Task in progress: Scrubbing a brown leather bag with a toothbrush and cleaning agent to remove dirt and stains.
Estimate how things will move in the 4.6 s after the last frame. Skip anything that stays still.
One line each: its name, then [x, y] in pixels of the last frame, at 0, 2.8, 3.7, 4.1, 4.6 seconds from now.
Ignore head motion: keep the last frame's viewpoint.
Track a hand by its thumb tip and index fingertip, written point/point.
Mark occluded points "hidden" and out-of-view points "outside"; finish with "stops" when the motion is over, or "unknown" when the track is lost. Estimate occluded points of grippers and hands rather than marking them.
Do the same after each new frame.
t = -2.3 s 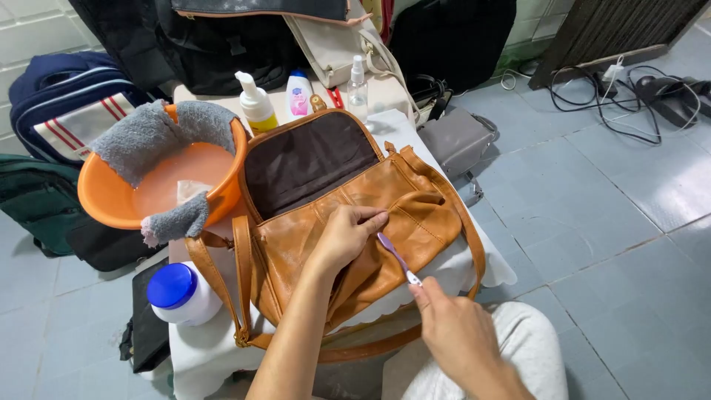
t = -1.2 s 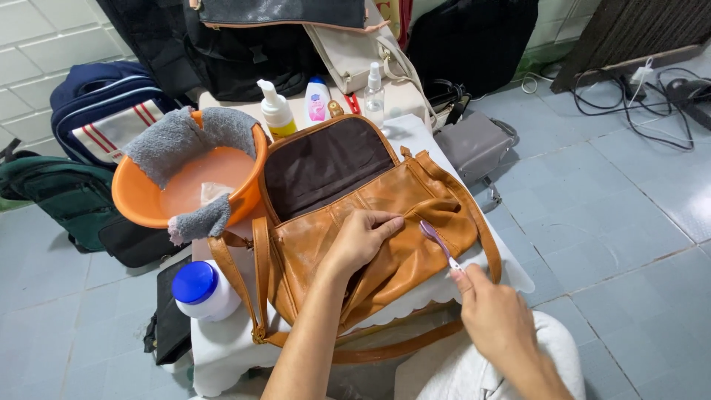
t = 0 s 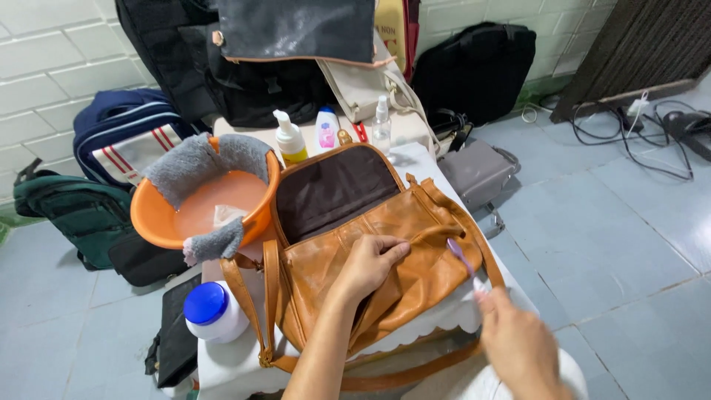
purple and white toothbrush: [472, 274] [463, 291] [425, 323] [454, 296] [417, 333]
right hand: [485, 298]/[488, 314] [470, 310]/[464, 326] [428, 351]/[430, 362] [459, 316]/[463, 336] [425, 359]/[428, 369]

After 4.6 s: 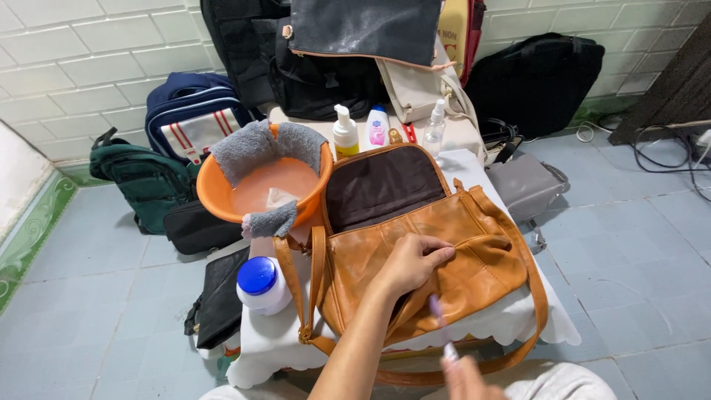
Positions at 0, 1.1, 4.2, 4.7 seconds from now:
purple and white toothbrush: [446, 337] [428, 353] [497, 331] [470, 310]
right hand: [451, 363]/[453, 374] [425, 370]/[426, 377] [496, 362]/[495, 360] [479, 336]/[480, 338]

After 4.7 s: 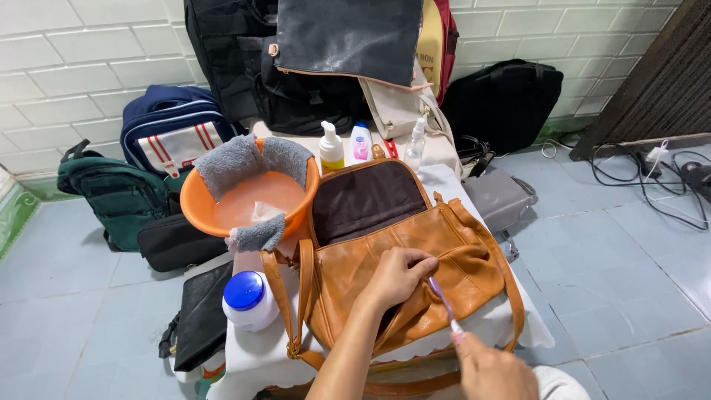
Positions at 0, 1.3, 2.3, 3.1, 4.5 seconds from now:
purple and white toothbrush: [451, 316] [456, 308] [399, 333] [373, 331] [391, 317]
left hand: [432, 263]/[432, 267] [368, 291]/[359, 293] [363, 284]/[363, 284] [363, 283]/[364, 284] [358, 278]/[352, 291]
right hand: [461, 341]/[462, 344] [463, 347]/[464, 324] [406, 370]/[401, 330] [373, 377]/[378, 340] [382, 364]/[387, 325]

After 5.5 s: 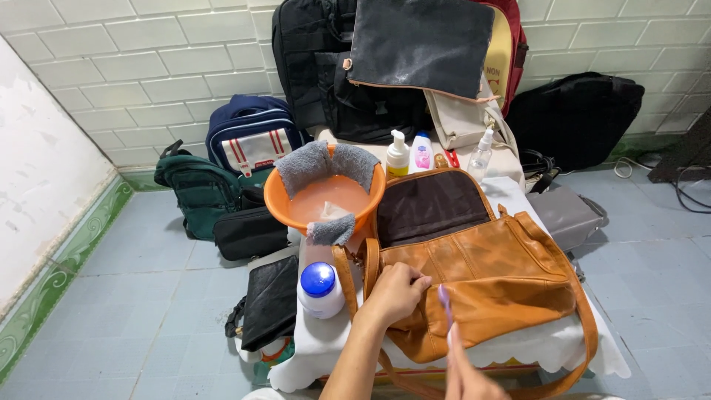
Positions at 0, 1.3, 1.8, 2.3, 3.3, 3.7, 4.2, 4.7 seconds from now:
purple and white toothbrush: [451, 323] hidden [438, 348] [415, 358] [526, 300] [497, 274] [467, 294] [436, 322]
left hand: [424, 280]/[417, 293] [426, 281]/[416, 299] [433, 282]/[419, 294] [433, 282]/[420, 294] [440, 290]/[431, 292] [408, 343]/[402, 352] [442, 346]/[430, 324] [433, 354]/[424, 338]

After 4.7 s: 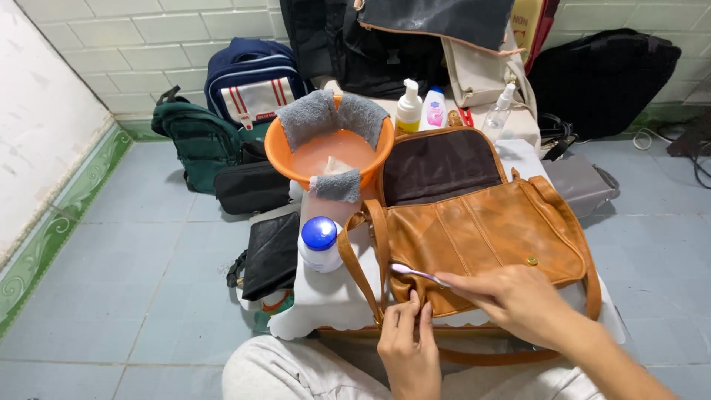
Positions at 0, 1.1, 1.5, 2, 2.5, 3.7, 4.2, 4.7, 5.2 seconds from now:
brown leather bag: [469, 228] [467, 227] [470, 225] [522, 232] [491, 234] hidden hidden [520, 269] [527, 186]
purple and white toothbrush: [433, 279] [448, 284] [520, 212] [564, 156] [584, 174] hidden hidden [649, 331] [673, 111]
orange sachet: hidden hidden hidden [471, 160] [471, 160] hidden [415, 134] [436, 156] [437, 160]
left hand: [427, 309]/[419, 294] [433, 307]/[422, 294] [438, 299]/[398, 270] [484, 228]/[476, 214] [462, 239]/[460, 247] [447, 169]/[448, 170] [456, 139]/[456, 147] [442, 172]/[438, 165] [447, 237]/[447, 222]
right hand: [473, 300]/[441, 276] [459, 333]/[462, 289] [516, 248]/[511, 245] [568, 197]/[562, 198] [556, 215]/[551, 199] unknown

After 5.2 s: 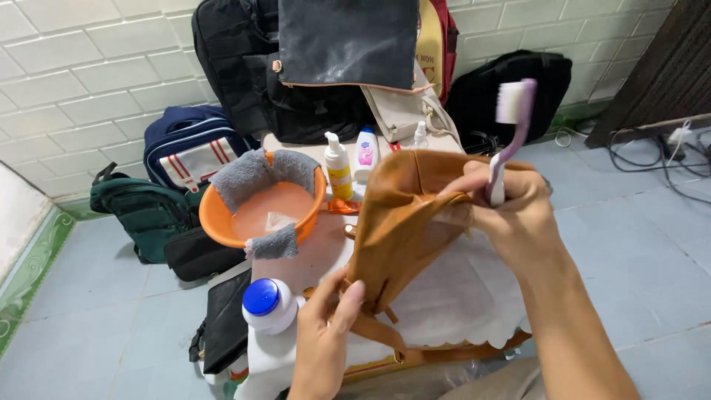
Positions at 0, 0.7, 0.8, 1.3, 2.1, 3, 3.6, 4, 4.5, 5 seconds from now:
brown leather bag: [417, 233] [427, 290] [431, 293] [433, 289] [430, 284] [430, 282] [429, 282] [430, 281] [428, 277] [424, 272]
purple and white toothbrush: [501, 159] [497, 264] [494, 269] [465, 257] [438, 260] [433, 262] [432, 261] [431, 250] [416, 283] [399, 281]
left hand: [361, 291]/[365, 273] [418, 287]/[415, 279] [432, 268]/[428, 272] [407, 266]/[389, 235] [418, 276]/[385, 264] [407, 280]/[381, 270] [405, 282]/[380, 271] [406, 282]/[381, 271] [404, 283]/[376, 271] [387, 288]/[386, 281]
right hand: [446, 212]/[449, 200] [467, 296]/[463, 291] [468, 299]/[463, 295] [461, 284]/[443, 273] [455, 286]/[445, 257] [445, 262]/[468, 280] [443, 262]/[468, 279] [439, 254]/[464, 273] [445, 313]/[424, 281] [425, 313]/[407, 283]

